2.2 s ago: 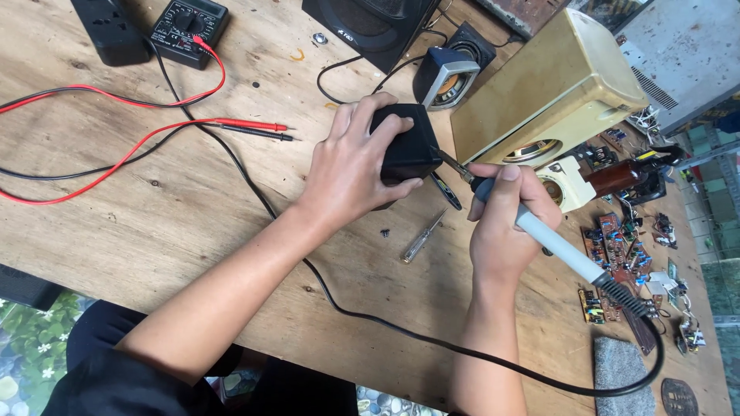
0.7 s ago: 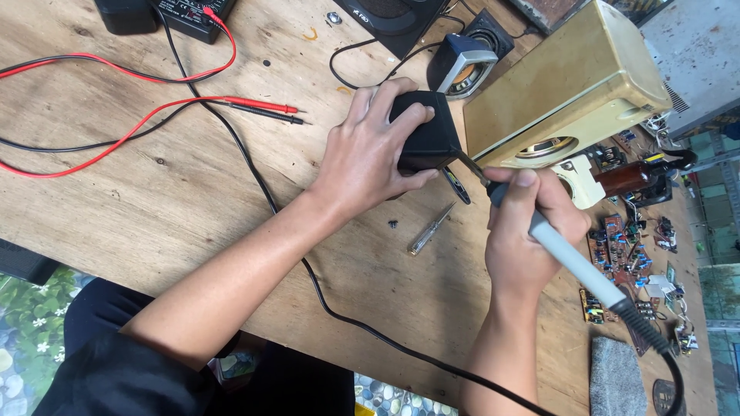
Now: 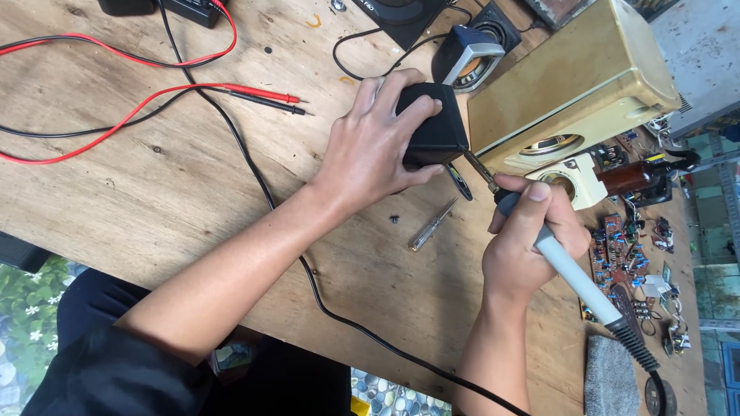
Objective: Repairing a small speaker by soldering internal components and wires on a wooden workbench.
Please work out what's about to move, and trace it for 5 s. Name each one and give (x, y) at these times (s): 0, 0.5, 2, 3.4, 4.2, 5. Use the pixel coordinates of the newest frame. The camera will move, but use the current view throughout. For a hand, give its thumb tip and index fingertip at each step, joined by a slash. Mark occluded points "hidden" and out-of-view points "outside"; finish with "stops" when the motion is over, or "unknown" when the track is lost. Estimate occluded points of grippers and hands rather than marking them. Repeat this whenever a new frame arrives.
soldering iron with grey handle: (548, 245) (543, 256) (574, 194) (547, 226) (556, 218) (571, 249)
left hand: (436, 170)/(433, 110) (435, 171)/(434, 111) (436, 170)/(432, 112) (433, 173)/(432, 110) (432, 174)/(433, 110) (451, 156)/(438, 105)
right hand: (546, 186)/(501, 179) (538, 197)/(496, 191) (548, 141)/(509, 161) (529, 170)/(496, 178) (538, 162)/(504, 170) (588, 215)/(562, 184)

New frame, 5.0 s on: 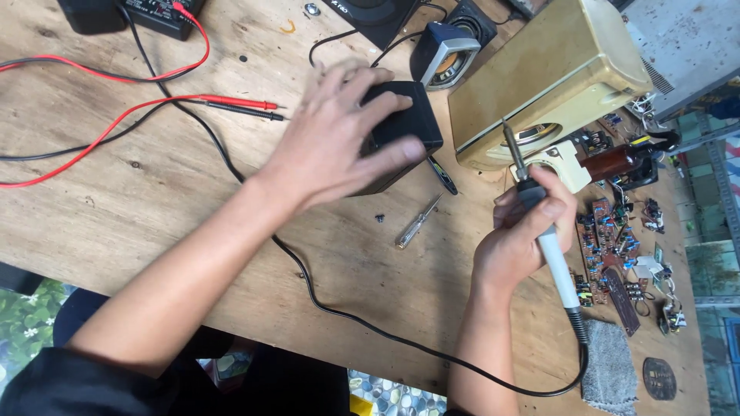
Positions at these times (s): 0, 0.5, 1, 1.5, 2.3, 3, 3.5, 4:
soldering iron with grey handle: (547, 237) (526, 263) (526, 238) (512, 217) (523, 205) (458, 208) (488, 204) (525, 204)
small black speaker box: (395, 134) (382, 153) stops
left hand: (421, 152)/(409, 103) (461, 93)/(439, 131) (466, 83)/(435, 130) (468, 88)/(435, 131) (463, 73)/(437, 134) stops
right hand: (559, 203)/(535, 173) (539, 231)/(515, 197) (515, 182)/(471, 178) (484, 160)/(449, 169) (492, 150)/(454, 162) (436, 170)/(414, 186) (468, 159)/(439, 173) (496, 152)/(456, 162)

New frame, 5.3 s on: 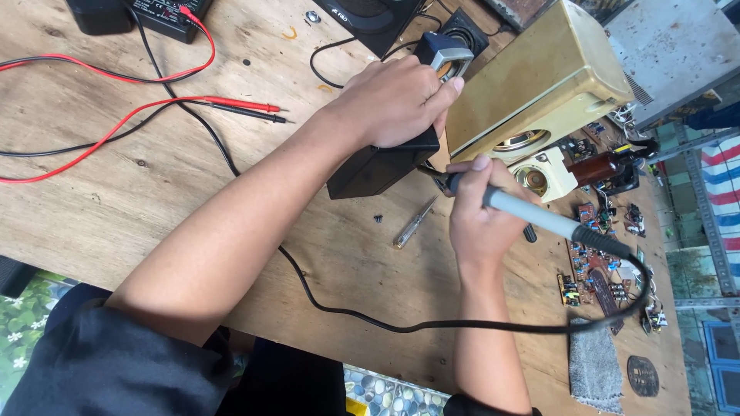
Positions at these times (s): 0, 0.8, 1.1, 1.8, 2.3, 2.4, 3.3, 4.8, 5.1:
soldering iron with grey handle: (509, 205) (508, 219) (533, 213) (531, 210) (532, 216) (532, 221) (530, 220) (534, 216) (530, 212)
right hand: (474, 158)/(444, 171) (481, 168)/(448, 176) (517, 157)/(468, 164) (518, 151)/(472, 157) (519, 156)/(475, 161) (516, 162)/(472, 166) (517, 162)/(471, 169) (521, 158)/(475, 163) (518, 155)/(473, 158)

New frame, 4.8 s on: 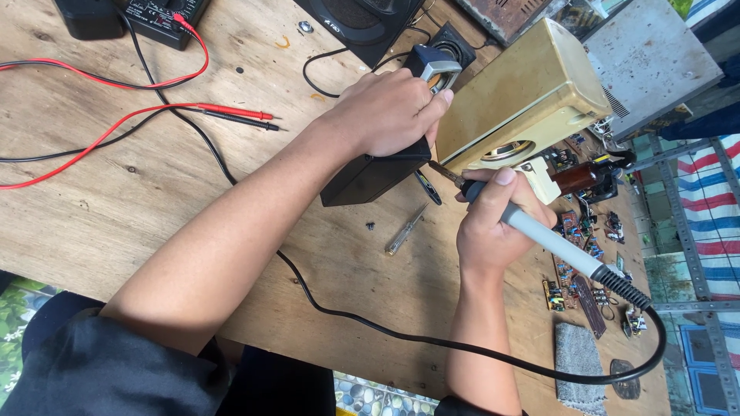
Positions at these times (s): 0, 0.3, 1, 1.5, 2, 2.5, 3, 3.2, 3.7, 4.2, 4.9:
soldering iron with grey handle: (524, 224) (520, 221) (523, 229) (519, 226) (522, 224) (523, 219) (525, 224) (575, 233) (643, 247) (551, 212) (537, 209)
small black speaker box: (373, 165) (373, 164) (374, 165) (373, 164) (374, 164) (374, 164) (374, 164) (379, 165) (390, 157) (388, 158) (381, 163)
left hand: (450, 95)/(428, 148) (450, 95)/(428, 147) (450, 95)/(427, 147) (450, 94)/(426, 146) (450, 94)/(428, 146) (449, 94)/(428, 148) (454, 91)/(441, 131) (452, 88)/(447, 102) (454, 79)/(455, 74) (461, 86)/(440, 127) (459, 122)/(424, 141)
right hand: (512, 169)/(467, 172) (509, 166)/(465, 168) (509, 171)/(464, 175) (507, 171)/(461, 176) (508, 169)/(464, 174) (513, 164)/(466, 169) (521, 170)/(475, 167) (600, 191)/(540, 174) (686, 234)/(632, 206) (524, 162)/(471, 178) (511, 156)/(463, 171)

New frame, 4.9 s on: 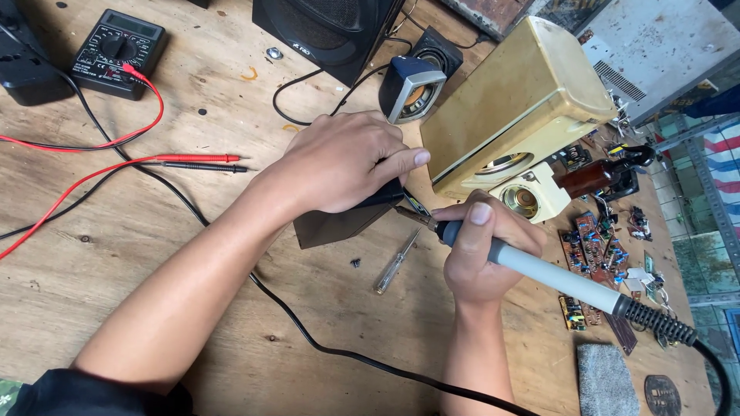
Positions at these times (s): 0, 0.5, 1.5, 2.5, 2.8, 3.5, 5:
soldering iron with grey handle: (523, 262) (522, 264) (503, 251) (437, 251) (437, 250) (483, 311) (434, 247)
left hand: (428, 158)/(396, 177) (428, 167)/(414, 171) (424, 164)/(412, 171) (428, 162)/(395, 179) (429, 175)/(388, 188) (420, 169)/(397, 186) (423, 169)/(390, 187)
right hand: (483, 203)/(436, 214) (483, 203)/(437, 213) (455, 195)/(419, 215) (395, 248)/(383, 213) (403, 239)/(390, 216) (476, 265)/(443, 250) (401, 214)/(395, 237)

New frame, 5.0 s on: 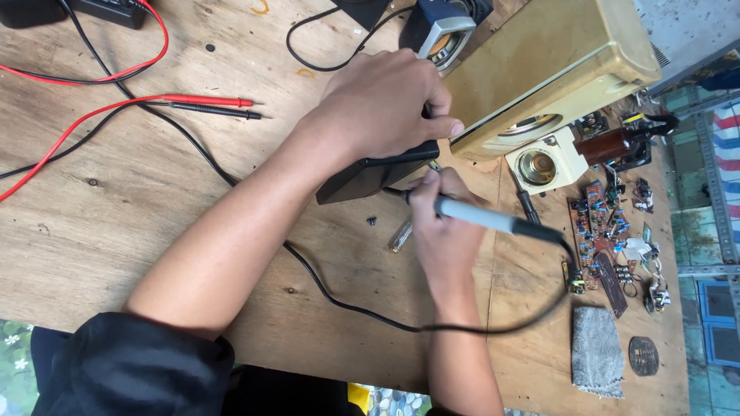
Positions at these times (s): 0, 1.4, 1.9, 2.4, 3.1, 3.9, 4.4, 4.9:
soldering iron with grey handle: (465, 211) (460, 227) (471, 229) (472, 226) (603, 288) (456, 200) (443, 203) (421, 209)
left hand: (459, 128)/(423, 146) (462, 124)/(409, 137) (460, 124)/(412, 140) (461, 125)/(417, 142) (461, 126)/(415, 141) (459, 125)/(423, 141) (460, 125)/(424, 140) (461, 125)/(417, 140)
right hand: (433, 176)/(423, 199) (426, 187)/(409, 204) (437, 186)/(413, 196) (436, 184)/(415, 193) (617, 253)/(574, 217) (397, 172)/(445, 143) (378, 191)/(440, 145) (364, 204)/(422, 161)

